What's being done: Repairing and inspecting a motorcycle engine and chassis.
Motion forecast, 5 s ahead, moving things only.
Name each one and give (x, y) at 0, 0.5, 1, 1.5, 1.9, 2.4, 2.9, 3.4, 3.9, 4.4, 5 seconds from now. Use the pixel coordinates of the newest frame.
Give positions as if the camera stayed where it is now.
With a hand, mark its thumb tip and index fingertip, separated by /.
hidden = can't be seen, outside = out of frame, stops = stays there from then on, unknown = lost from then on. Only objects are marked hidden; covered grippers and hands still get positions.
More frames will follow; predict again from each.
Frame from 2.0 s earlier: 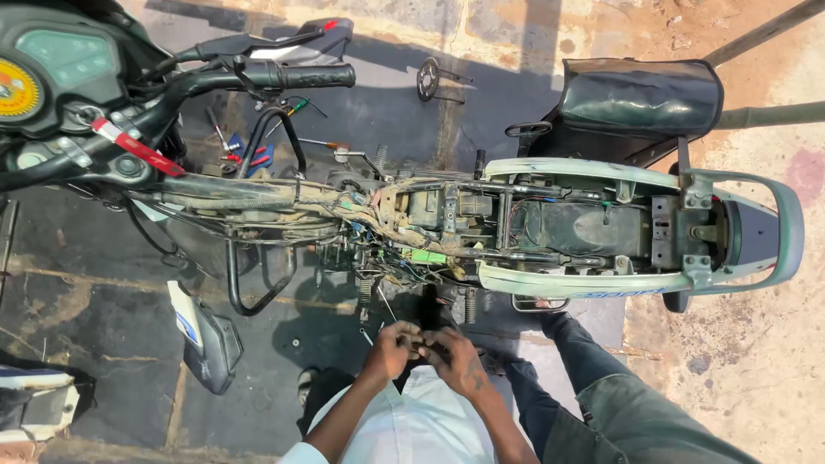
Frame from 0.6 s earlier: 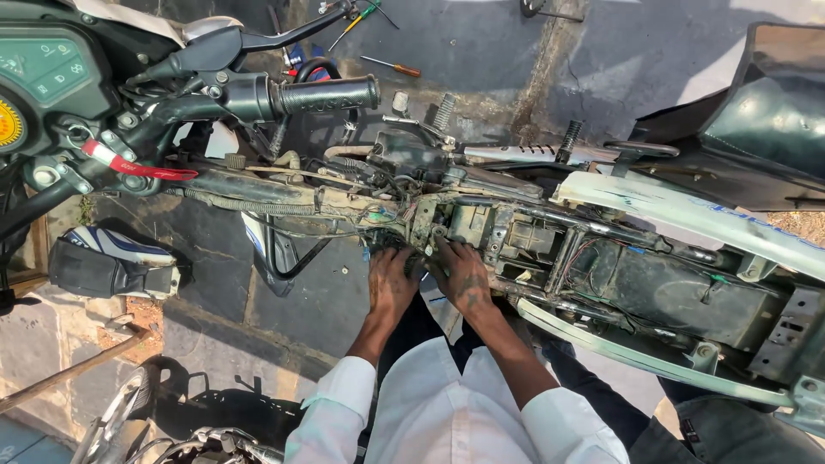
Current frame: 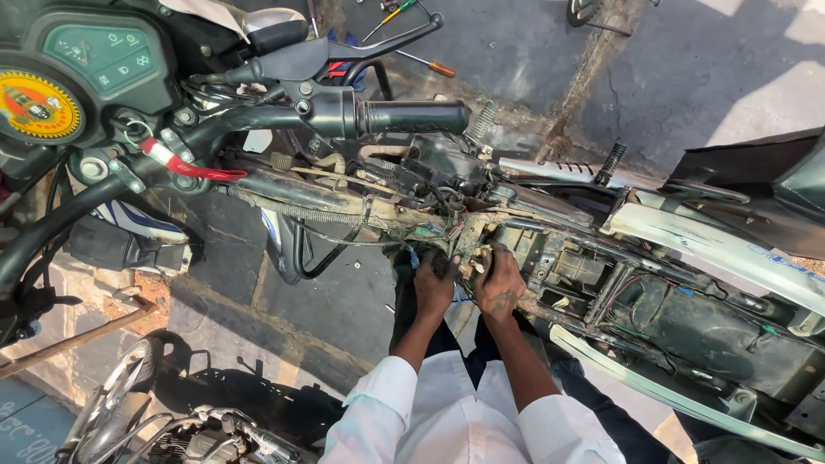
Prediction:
red and black wire bundle: (628, 291) (628, 291) (628, 291) (628, 291) (628, 291) (628, 291) (628, 291) (645, 269) (660, 318) (665, 294) (637, 302)
left hand: (457, 258)/(445, 259) (440, 282)/(429, 266) (432, 269)/(417, 240) (433, 243)/(416, 235) (457, 262)/(455, 256) (464, 275)/(465, 272) (470, 270)/(470, 277) (564, 270)/(539, 245) (530, 216)/(504, 199) (524, 225)/(501, 209) (512, 223)/(494, 216)
right hand: (486, 255)/(491, 243) (481, 257)/(492, 236) (563, 320)/(575, 300) (535, 321)/(541, 309) (513, 320)/(518, 311) (487, 327)/(490, 296) (606, 306)/(615, 290) (617, 289)/(646, 269) (617, 346)/(624, 339) (665, 306)/(674, 298) (698, 316)/(704, 304)

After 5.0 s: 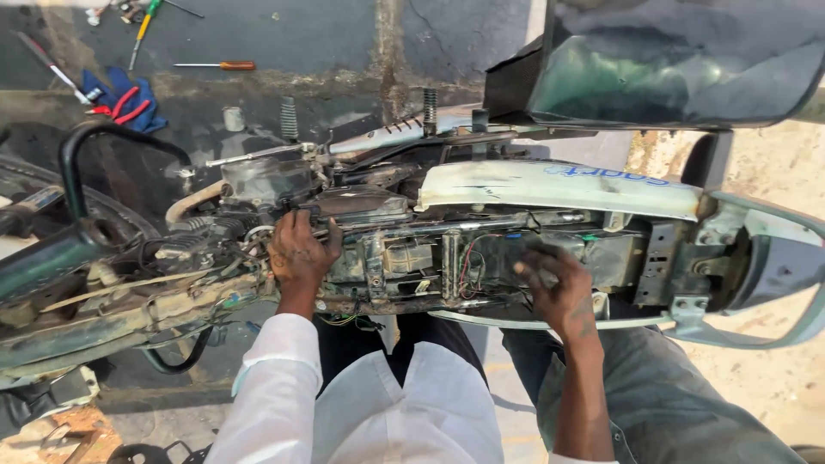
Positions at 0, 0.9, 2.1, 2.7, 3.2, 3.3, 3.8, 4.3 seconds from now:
yellow wires with plastic connector: (290, 291) (290, 291) (290, 291) (290, 291) (299, 287) (299, 296) (263, 297) hidden
left hand: (329, 218)/(310, 215) (340, 215)/(315, 216) (131, 234)/(121, 247) (151, 218)/(139, 227) (146, 222)/(137, 229) (145, 222)/(133, 229) (122, 245)/(120, 248) (152, 231)/(134, 250)
right hand: (520, 268)/(524, 253) (555, 203)/(565, 212) (355, 312)/(386, 305) (288, 344)/(300, 317) (318, 280)/(318, 264) (320, 294)/(319, 280) (293, 287)/(295, 271) (274, 242)/(289, 231)

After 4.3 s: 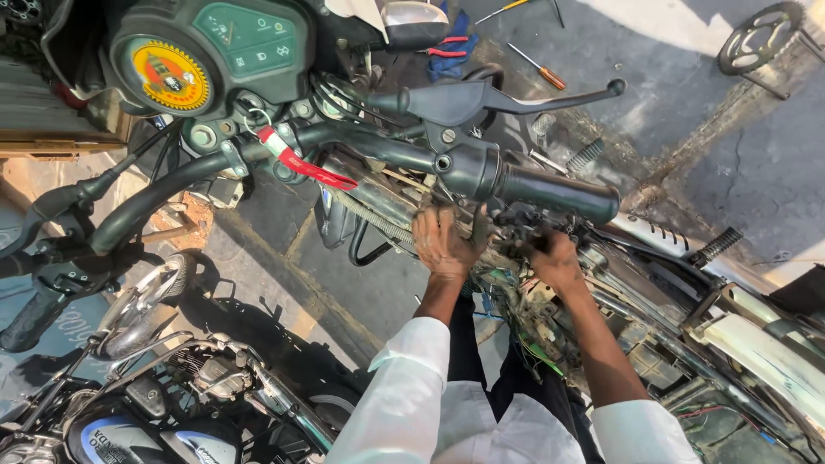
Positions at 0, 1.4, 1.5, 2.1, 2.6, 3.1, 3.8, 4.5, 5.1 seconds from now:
left hand: (482, 206)/(455, 209) (476, 218)/(468, 203) (479, 218)/(468, 203) (483, 217)/(471, 212) (479, 210)/(468, 203) (474, 213)/(465, 198) (475, 210)/(455, 196) (453, 192)/(433, 195) (473, 195)/(456, 194)
right hand: (514, 250)/(527, 247) (549, 244)/(553, 226) (582, 219)/(587, 198) (558, 229)/(552, 220) (529, 228)/(521, 218) (611, 216)/(606, 203) (669, 301)/(669, 294) (632, 407)/(643, 405) outside/(540, 463)

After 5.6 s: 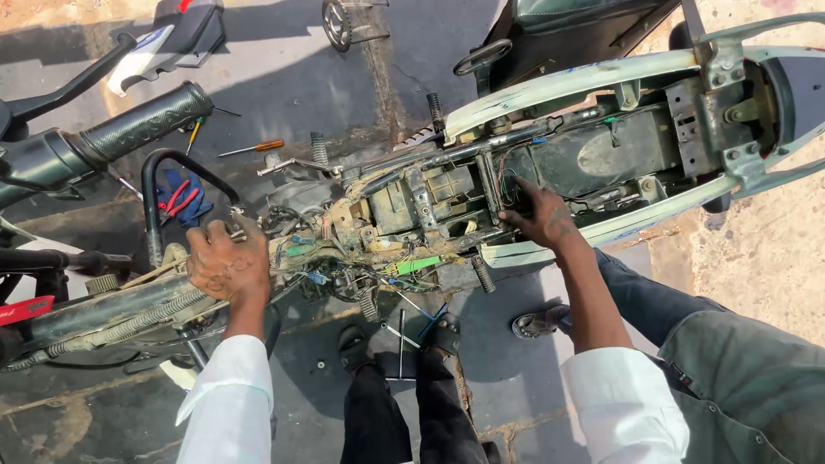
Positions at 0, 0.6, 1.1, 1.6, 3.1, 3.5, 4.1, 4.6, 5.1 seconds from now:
red and black wire bundle: (511, 170) (522, 172) (529, 160) stops
left hand: (238, 217)/(226, 231) (237, 214)/(228, 230) (258, 189)/(233, 196) (234, 181)/(221, 178) (286, 322)/(255, 325) (354, 263)/(350, 248) (355, 240)/(355, 230) (343, 258)/(345, 259) (344, 255)/(346, 249)
right hand: (502, 213)/(517, 177) (531, 191)/(534, 181) (510, 200)/(509, 183) (517, 214)/(516, 205) (478, 259)/(502, 221) (479, 253)/(492, 229) (503, 209)/(512, 197) (499, 238)/(509, 211) (494, 263)/(499, 233)

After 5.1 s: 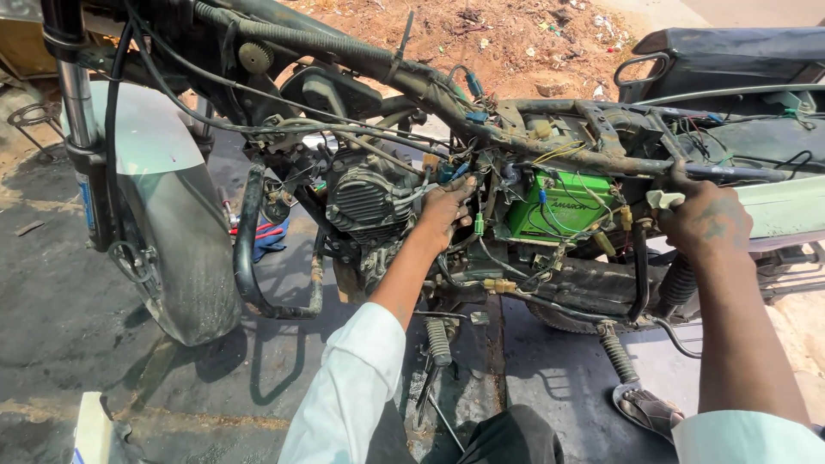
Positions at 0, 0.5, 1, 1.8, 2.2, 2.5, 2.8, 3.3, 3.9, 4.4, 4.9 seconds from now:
left hand: (472, 183)/(475, 180) (508, 150)/(496, 152) (451, 56)/(434, 19) (450, 125)/(420, 78) (449, 127)/(418, 77) (446, 122)/(421, 79) (450, 126)/(421, 76) stops
right hand: (660, 218)/(665, 180) (647, 214)/(661, 172) (652, 214)/(677, 192) (533, 133)/(532, 119) (540, 118)/(543, 105) (605, 148)/(592, 126) (589, 130)/(586, 119) (568, 129)/(567, 119) (660, 107)/(657, 96) (617, 139)/(631, 148) (610, 150)/(619, 168)

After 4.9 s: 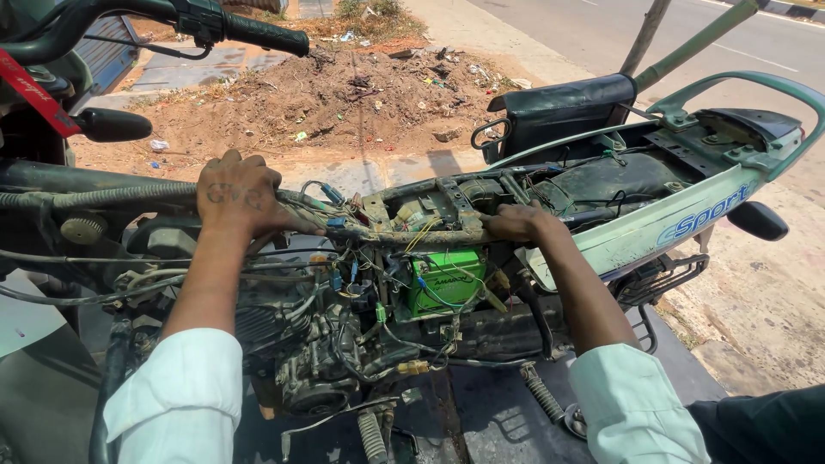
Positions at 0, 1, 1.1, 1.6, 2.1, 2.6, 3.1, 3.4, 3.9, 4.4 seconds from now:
yellow wires with plastic connector: (410, 211) (410, 211) (410, 211) (410, 211) (410, 211) (412, 216) (414, 220) (417, 221) (453, 232) (456, 235)
small silvery-grey part: hidden hidden hidden hidden hidden hidden hidden hidden (432, 276) (466, 291)
right hand: (484, 217)/(500, 226) (491, 216)/(510, 227) (495, 220)/(511, 235) (499, 214)/(508, 219) (458, 220)/(453, 207) (427, 236)/(406, 222) (431, 273)/(402, 255) (413, 272)/(406, 259) (454, 294)/(458, 279) (447, 332)/(415, 320)

